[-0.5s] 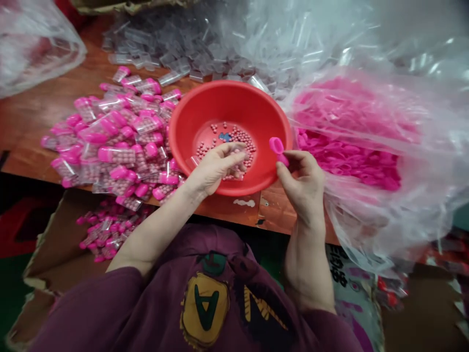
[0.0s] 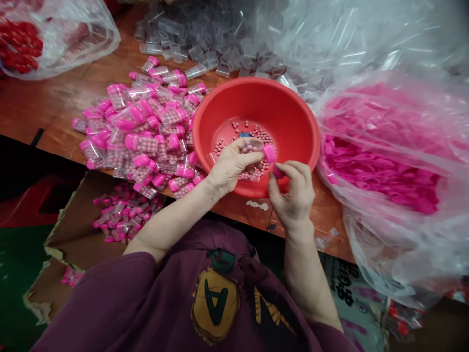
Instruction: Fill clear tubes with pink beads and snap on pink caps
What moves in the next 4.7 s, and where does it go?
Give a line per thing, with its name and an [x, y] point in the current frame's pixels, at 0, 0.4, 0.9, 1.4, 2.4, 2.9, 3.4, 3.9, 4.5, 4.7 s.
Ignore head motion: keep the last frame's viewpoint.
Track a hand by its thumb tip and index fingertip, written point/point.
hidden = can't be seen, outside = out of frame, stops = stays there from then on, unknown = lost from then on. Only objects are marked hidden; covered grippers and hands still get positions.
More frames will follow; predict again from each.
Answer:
clear tube of pink beads: [254, 148] [259, 152] [263, 158] [260, 157] [257, 159] [259, 160] [260, 161] [254, 155] hidden hidden
pink flip cap: [270, 154] [277, 155] [278, 151] [272, 152] [270, 154] [272, 155] [271, 157] [256, 142] hidden hidden
clear plastic tube: hidden hidden hidden hidden hidden hidden hidden hidden [248, 166] [253, 146]
left hand: [270, 153]/[260, 144] [274, 159]/[268, 147] [278, 158]/[281, 157] [275, 153]/[277, 152] [282, 157]/[273, 157] [275, 159]/[279, 157] [287, 161]/[278, 163] [263, 136]/[261, 140] [186, 118]/[191, 103] [232, 142]/[235, 127]
right hand: [270, 175]/[274, 164] [279, 162]/[279, 152] [282, 153]/[281, 149] [275, 157]/[272, 154] [277, 164]/[281, 142] [255, 174]/[272, 143] [256, 171]/[269, 150] [248, 170]/[272, 133] [249, 165]/[250, 166] [258, 145]/[261, 145]

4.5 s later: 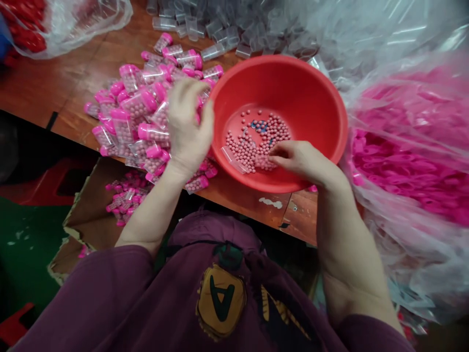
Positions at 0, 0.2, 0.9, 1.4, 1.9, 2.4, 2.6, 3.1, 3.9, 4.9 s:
clear plastic tube: [265, 161] [275, 139] [251, 134] [270, 142] [301, 157] [287, 156] [289, 155] [286, 158] [290, 169] [284, 166]
pink flip cap: [313, 189] [313, 189] [313, 189] [316, 184] [376, 155] [341, 152] [342, 157] [307, 153] [297, 151] [277, 144]
left hand: [203, 105]/[209, 88] [252, 134]/[257, 117] [237, 126]/[240, 129] [280, 170]/[288, 172] [306, 160]/[313, 158] [292, 152]/[295, 143] [294, 152]/[297, 143] [295, 157]/[297, 157] [299, 166]/[297, 157] [308, 166]/[295, 158]
right hand: [267, 160]/[267, 161] [281, 138]/[284, 138] [377, 161]/[367, 160] [307, 180]/[315, 175] [360, 172]/[382, 158] [331, 165]/[346, 150] [332, 169]/[349, 151] [309, 164]/[309, 149] [305, 159]/[299, 151] [291, 152]/[286, 150]

